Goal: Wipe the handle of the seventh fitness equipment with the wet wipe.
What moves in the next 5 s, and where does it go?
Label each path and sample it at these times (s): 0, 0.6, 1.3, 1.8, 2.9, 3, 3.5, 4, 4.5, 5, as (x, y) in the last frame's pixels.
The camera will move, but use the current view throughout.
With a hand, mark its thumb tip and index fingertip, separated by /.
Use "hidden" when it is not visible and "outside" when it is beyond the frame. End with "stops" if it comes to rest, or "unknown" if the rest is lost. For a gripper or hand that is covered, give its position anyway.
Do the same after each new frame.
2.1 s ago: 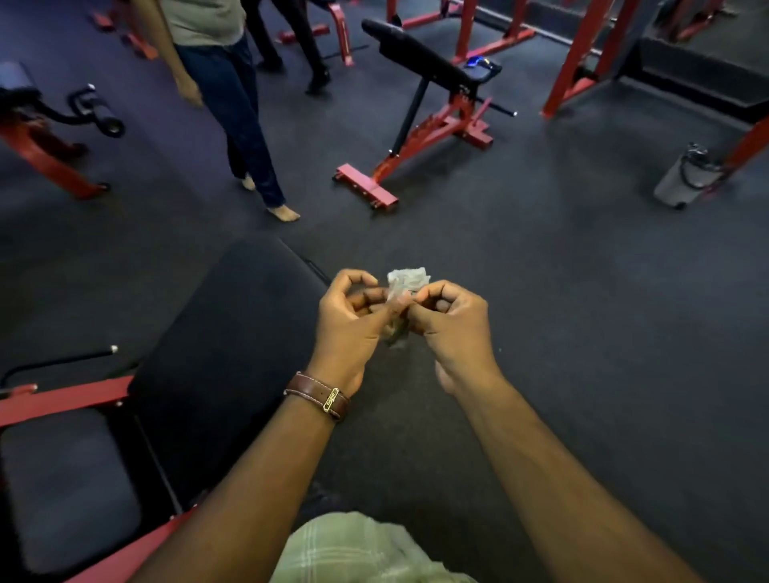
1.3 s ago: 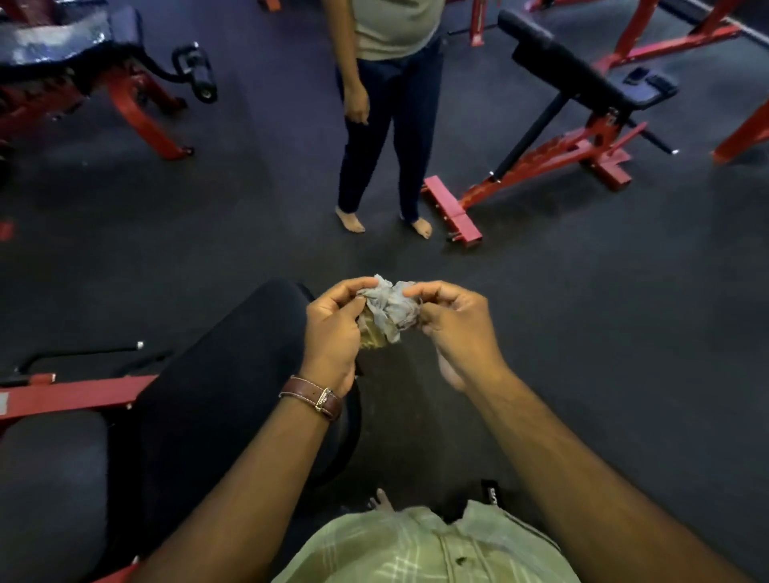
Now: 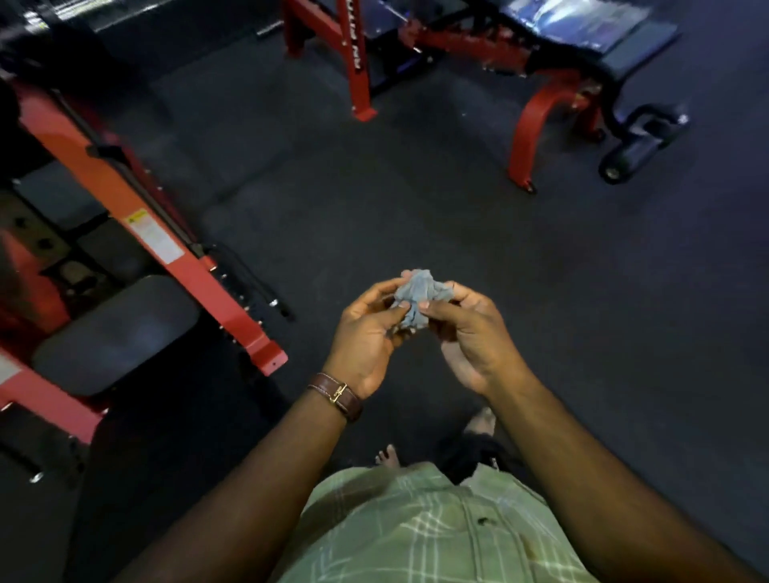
crumpled white wet wipe: (419, 297) (319, 153) (196, 168) (192, 211) (217, 251) (210, 246) (228, 261) (234, 263) (241, 265) (247, 267)
left hand: (409, 309)/(412, 286) (324, 167)/(319, 167) (201, 181)/(196, 176) (222, 230)/(219, 229) (233, 250)/(226, 250) (233, 249)/(227, 249) (243, 257)/(234, 257) (254, 256)/(240, 258) (253, 257)/(241, 260) (254, 258)/(253, 260)
right hand: (419, 307)/(412, 290) (319, 156)/(313, 149) (192, 168)/(193, 172) (193, 202)/(192, 213) (216, 247)/(216, 252) (209, 241)/(209, 246) (226, 255)/(227, 260) (225, 239)/(222, 240) (237, 259)/(238, 262) (244, 267)/(246, 266)

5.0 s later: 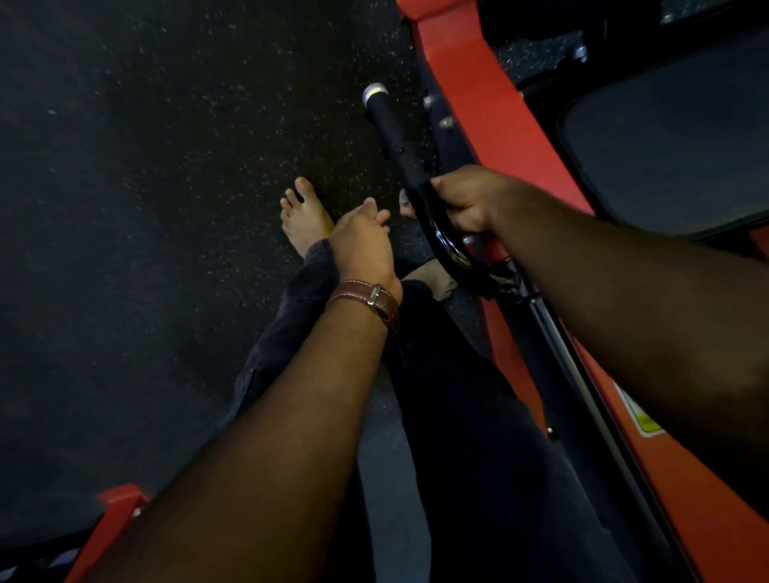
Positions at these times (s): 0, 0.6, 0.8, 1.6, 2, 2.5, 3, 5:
crumpled white wet wipe: (406, 200) hidden hidden hidden (461, 251) (449, 238) (431, 205) (397, 116)
left hand: (375, 206)/(381, 202) (399, 211)/(406, 210) (401, 224)/(409, 215) (427, 218)/(431, 231) (427, 217)/(438, 229) (388, 188)/(426, 212) (381, 170)/(427, 196) (398, 165)/(425, 185)
right hand: (413, 204)/(407, 202) (431, 213)/(423, 214) (472, 248)/(459, 247) (468, 245)/(456, 249) (483, 262)/(465, 257) (454, 240)/(448, 229) (433, 210)/(436, 198) (401, 125)/(398, 124)

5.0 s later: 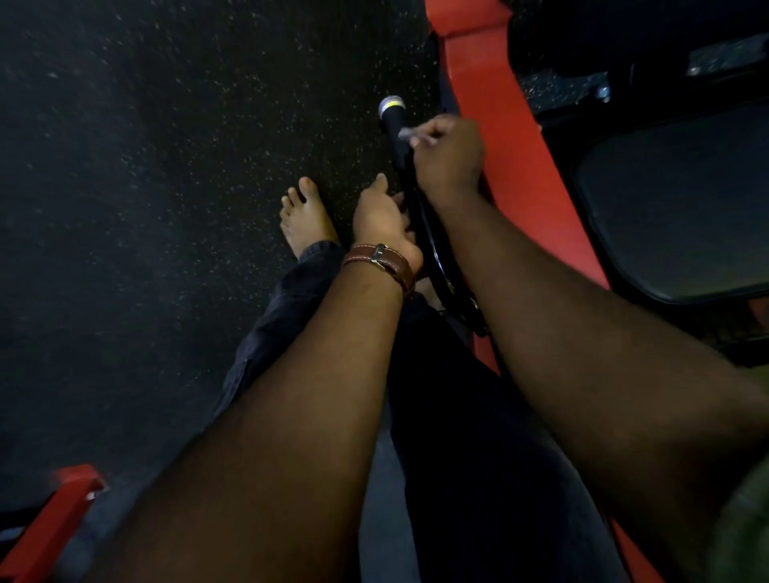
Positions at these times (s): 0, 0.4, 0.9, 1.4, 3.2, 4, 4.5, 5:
crumpled white wet wipe: (412, 135) (411, 142) (411, 152) (422, 161) (398, 122) (388, 109) (388, 101) outside
right hand: (415, 143)/(412, 143) (385, 137)/(392, 134) (411, 146)/(412, 151) (432, 167)/(421, 156) (396, 119)/(393, 129) (396, 102)/(386, 98) (391, 109)/(386, 106) outside

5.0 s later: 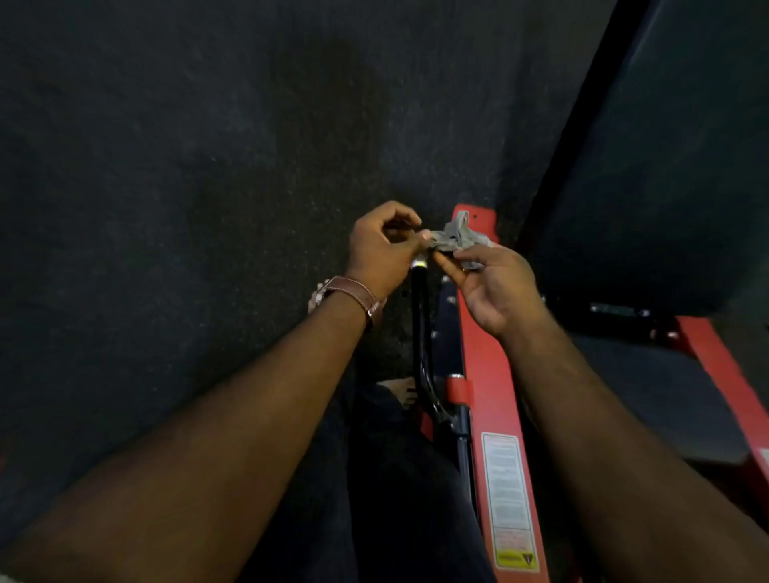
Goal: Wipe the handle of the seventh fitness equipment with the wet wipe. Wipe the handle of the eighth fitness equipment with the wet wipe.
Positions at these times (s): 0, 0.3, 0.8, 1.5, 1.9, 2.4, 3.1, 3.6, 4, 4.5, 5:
crumpled white wet wipe: (459, 238) (512, 87) hidden hidden hidden hidden hidden hidden hidden hidden hidden
left hand: (418, 233)/(409, 221) (458, 94)/(445, 76) unknown
right hand: (452, 254)/(447, 238) (444, 82)/(438, 75) unknown

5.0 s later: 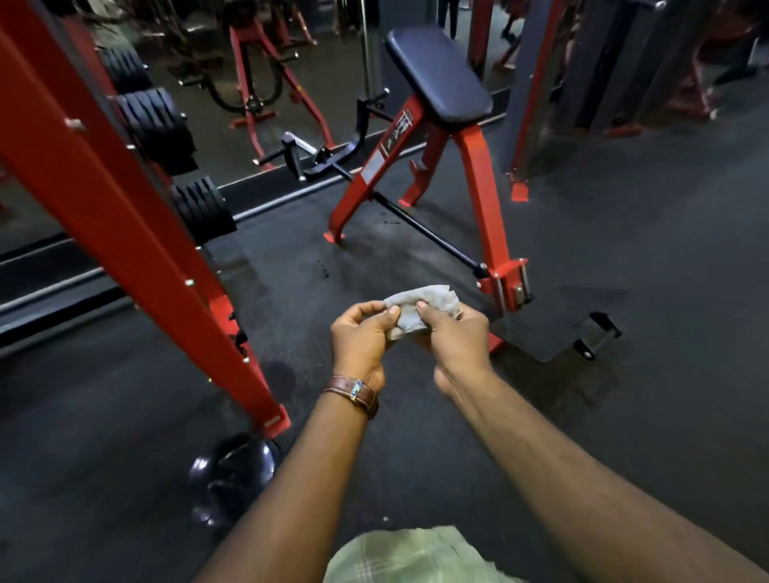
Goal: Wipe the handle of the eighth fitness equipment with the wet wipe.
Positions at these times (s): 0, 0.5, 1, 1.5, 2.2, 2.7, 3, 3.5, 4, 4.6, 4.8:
crumpled white wet wipe: (419, 308) (405, 174) (374, 126) (344, 113) (318, 134) (296, 146) (298, 158) (293, 150) (292, 148) (299, 160) (295, 155)
left hand: (398, 312)/(389, 308) (389, 178)/(389, 179) (363, 141)/(364, 136) (337, 122)/(338, 118) (308, 149)/(309, 141) (298, 174)/(297, 172) (298, 179)/(297, 173) (300, 181)/(298, 180) (300, 182)/(298, 178) (293, 173)/(305, 171) (293, 171)/(304, 170)
right hand: (416, 310)/(414, 302) (400, 171)/(395, 158) (375, 131)/(372, 118) (345, 105)/(342, 109) (315, 136)/(316, 131) (296, 150)/(297, 147) (300, 161)/(299, 158) (293, 149)/(295, 149) (294, 147)/(293, 147) (299, 159)/(298, 159) (298, 155)/(297, 154)

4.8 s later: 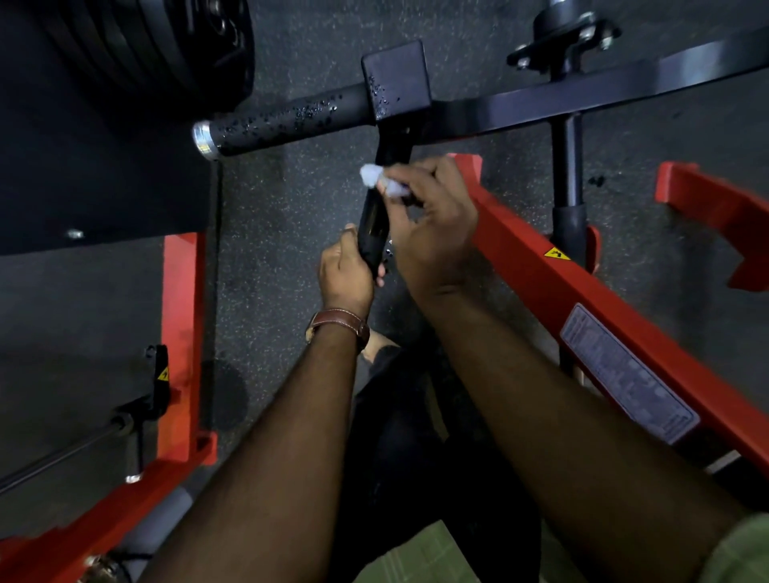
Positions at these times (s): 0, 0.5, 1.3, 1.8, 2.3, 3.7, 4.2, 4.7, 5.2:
crumpled white wet wipe: (383, 180) (415, 204) (406, 181) (429, 166) (377, 219) (368, 235) (367, 249) (391, 267) (413, 184)
left hand: (350, 223)/(381, 256) (349, 227)/(387, 261) (354, 251)/(379, 253) (353, 252)/(376, 252) (355, 255)/(374, 251) (351, 261)/(370, 267) (358, 250)/(372, 258) (353, 248)/(366, 267) (347, 246)/(357, 267)
right hand: (397, 189)/(397, 179) (402, 212)/(406, 189) (395, 202)/(387, 176) (416, 163)/(419, 156) (376, 207)/(376, 212) (362, 231)/(365, 224) (373, 250)/(364, 241) (387, 260)/(384, 243) (396, 189)/(387, 170)

